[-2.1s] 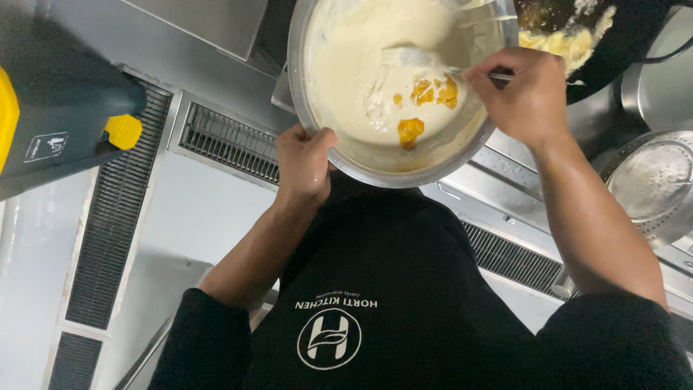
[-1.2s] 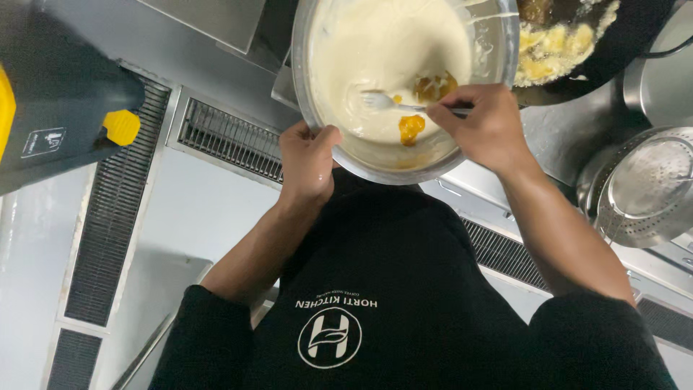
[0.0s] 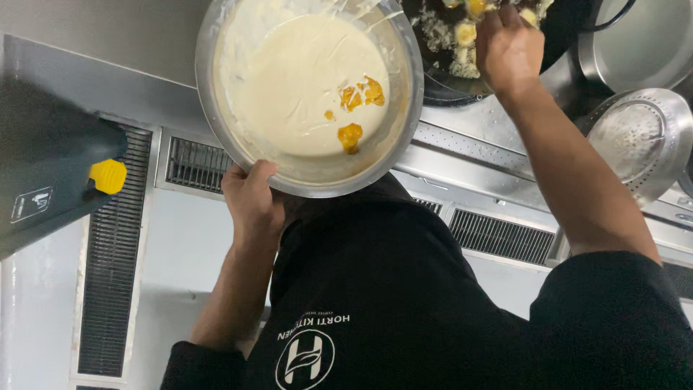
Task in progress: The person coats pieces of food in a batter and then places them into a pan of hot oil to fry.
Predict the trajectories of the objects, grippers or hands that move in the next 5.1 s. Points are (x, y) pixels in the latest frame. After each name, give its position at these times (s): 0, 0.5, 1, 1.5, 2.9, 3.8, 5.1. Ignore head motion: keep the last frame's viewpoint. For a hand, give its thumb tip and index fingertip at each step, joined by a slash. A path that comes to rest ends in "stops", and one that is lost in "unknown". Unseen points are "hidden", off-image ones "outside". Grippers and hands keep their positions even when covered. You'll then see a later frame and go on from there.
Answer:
steel bowl of batter: (310, 82) (311, 83) (334, 87) (326, 87) (323, 85) (302, 84) (326, 88)
metal fork: hidden (537, 7) (395, 116) (424, 111) (403, 118) (483, 52) (421, 94)
yellow food piece: (350, 136) (350, 136) (350, 136) (350, 136) (341, 132) (452, 37) hidden
left hand: (272, 164)/(271, 147) (274, 165)/(277, 149) (284, 163)/(286, 157) (280, 164)/(285, 158) (278, 164)/(282, 156) (266, 166)/(269, 150) (281, 168)/(282, 155)
right hand: (492, 34)/(491, 29) (543, 17)/(547, 31) (408, 117)/(419, 116) (439, 116)/(452, 112) (425, 117)/(427, 113) (499, 61)/(502, 68) (441, 101)/(449, 101)

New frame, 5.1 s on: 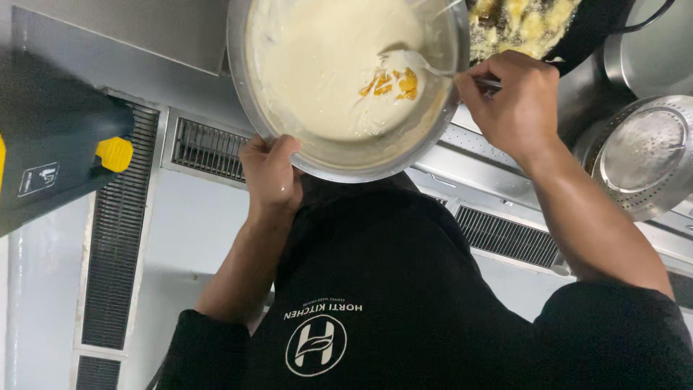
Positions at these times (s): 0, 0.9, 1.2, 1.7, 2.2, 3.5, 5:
steel bowl of batter: (348, 60) (354, 62) (351, 62) (346, 59) (347, 62) (326, 55) (354, 63)
metal fork: (446, 73) (427, 97) (431, 76) (399, 126) (424, 104) (510, 11) (464, 83)
yellow food piece: (380, 83) (370, 99) (365, 74) (345, 104) (346, 102) hidden hidden
left hand: (295, 142)/(297, 128) (297, 141)/(301, 136) (297, 140)/(301, 134) (292, 139)/(297, 131) (296, 142)/(301, 135) (284, 141)/(288, 129) (296, 143)/(298, 144)
right hand: (467, 81)/(474, 82) (446, 95)/(456, 94) (460, 78)/(466, 83) (422, 138)/(433, 137) (439, 105)/(452, 105) (520, 25)/(527, 27) (494, 82)/(513, 85)

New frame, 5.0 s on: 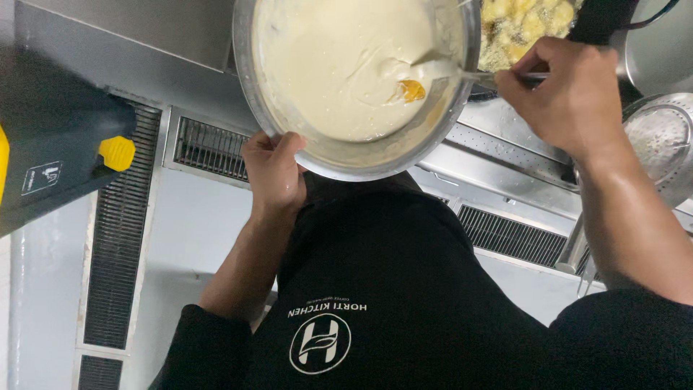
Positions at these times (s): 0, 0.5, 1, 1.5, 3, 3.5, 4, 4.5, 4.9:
steel bowl of batter: (356, 56) (348, 56) (342, 57) (343, 56) (340, 50) (343, 47) (341, 36) (353, 38) (333, 30)
metal fork: (468, 75) (448, 75) (413, 131) (435, 114) (537, 13) outside (462, 27) (405, 53) (362, 72)
yellow food piece: (412, 90) (384, 63) (360, 102) (365, 110) (461, 3) outside (488, 52) stops
left hand: (298, 138)/(300, 139) (295, 139)/(300, 138) (294, 136)/(298, 133) (293, 138)/(297, 134) (292, 135)/(295, 131) (289, 134)/(290, 121) (280, 132)/(283, 116) (277, 134)/(281, 113) (255, 130)/(254, 102)
right hand: (498, 73)/(518, 76) (478, 85)/(486, 93) (443, 150)/(456, 152) (462, 116)/(476, 115) (589, 28)/(596, 43) outside/(564, 11) (572, 8)/(569, 16) (663, 32)/(650, 37) (423, 96)/(420, 99)

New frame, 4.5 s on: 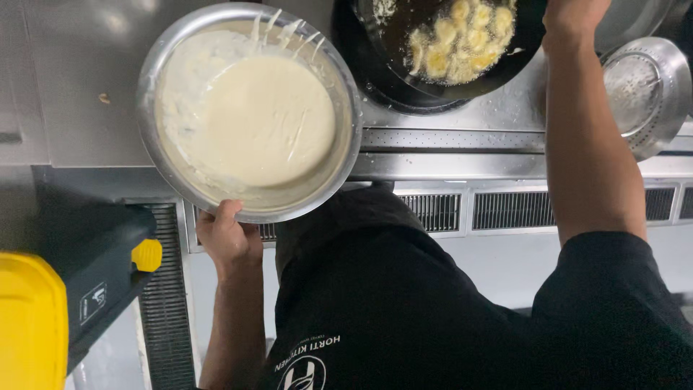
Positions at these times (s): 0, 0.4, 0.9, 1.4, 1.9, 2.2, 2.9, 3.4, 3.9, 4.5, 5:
steel bowl of batter: (250, 113) (239, 108) (208, 97) stops
metal fork: (342, 85) (311, 116) (272, 84) (271, 89) (256, 81) (265, 81) (223, 92) stops
left hand: (236, 203)/(235, 183) (220, 204)/(214, 180) (186, 190)/(197, 174) (219, 218)/(232, 212) (241, 213)/(258, 221) (245, 219)/(259, 227) (276, 238)/(270, 243) (277, 249)/(275, 257) stops
right hand: outside (354, 124)/(353, 127) (297, 93)/(304, 81) (297, 99)/(307, 72) (287, 85)/(287, 81) (293, 101)/(301, 60) (449, 190)/(450, 192) (439, 191)/(444, 192) (431, 207)/(441, 197) (432, 196)/(439, 198) (448, 177)/(460, 166)

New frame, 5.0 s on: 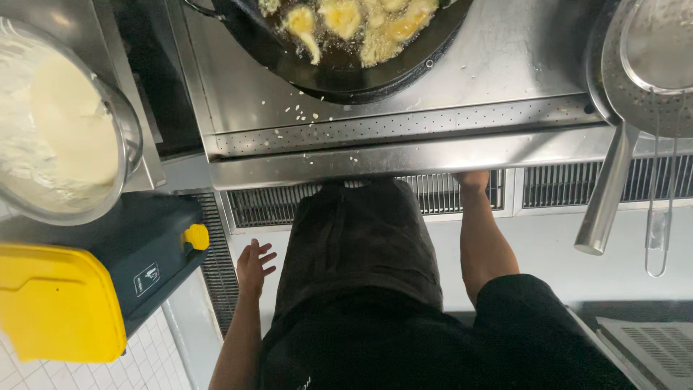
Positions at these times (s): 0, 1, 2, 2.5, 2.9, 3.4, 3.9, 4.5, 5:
metal fork: (114, 109) (114, 109) (114, 109) (38, 60) (69, 159) stops
left hand: (253, 241)/(262, 244) (254, 240)/(256, 244) (195, 229)/(198, 232) outside (18, 141)/(0, 140) (40, 136)/(12, 131) (26, 134)/(14, 132) (34, 142)/(19, 139) (9, 167)/(1, 158)
right hand: (447, 140)/(461, 123) (448, 173)/(454, 150) (353, 208)/(357, 201) outside outside outside outside (53, 55)/(49, 36) outside

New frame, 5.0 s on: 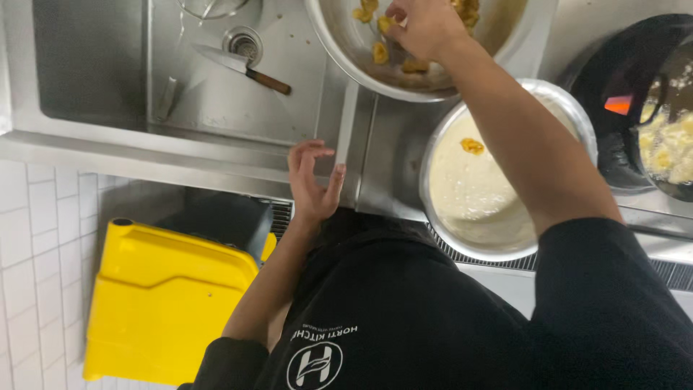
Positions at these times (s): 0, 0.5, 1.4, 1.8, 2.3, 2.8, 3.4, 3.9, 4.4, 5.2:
yellow food piece: (415, 66) (415, 66) hidden hidden (490, 174) (478, 184) (478, 184) (478, 184) (478, 184) hidden
yellow food piece: (380, 52) (380, 52) (380, 52) (380, 52) (488, 198) (461, 217) (461, 217) (461, 217) (461, 217) hidden
yellow food piece: (365, 11) (365, 11) (365, 11) (365, 11) (365, 11) (365, 11) (392, 55) (485, 230) (485, 230) hidden
left hand: (342, 165)/(329, 153) (331, 133)/(323, 124) (358, 97)/(355, 97) (362, 101)/(357, 107) (372, 107)/(359, 113) (377, 122)/(378, 117) (375, 117)/(374, 112) (381, 125)/(376, 127) (379, 124)/(376, 119) (377, 116)/(378, 110)
right hand: (391, 34)/(391, 19) (408, 36)/(415, 23) (414, 84)/(418, 71) (398, 80)/(397, 73) (488, 192)/(486, 184) (463, 91)/(468, 82) (395, 62)/(406, 47) (524, 239)/(534, 222) (402, 35)/(407, 39) (379, 17)/(382, 12)

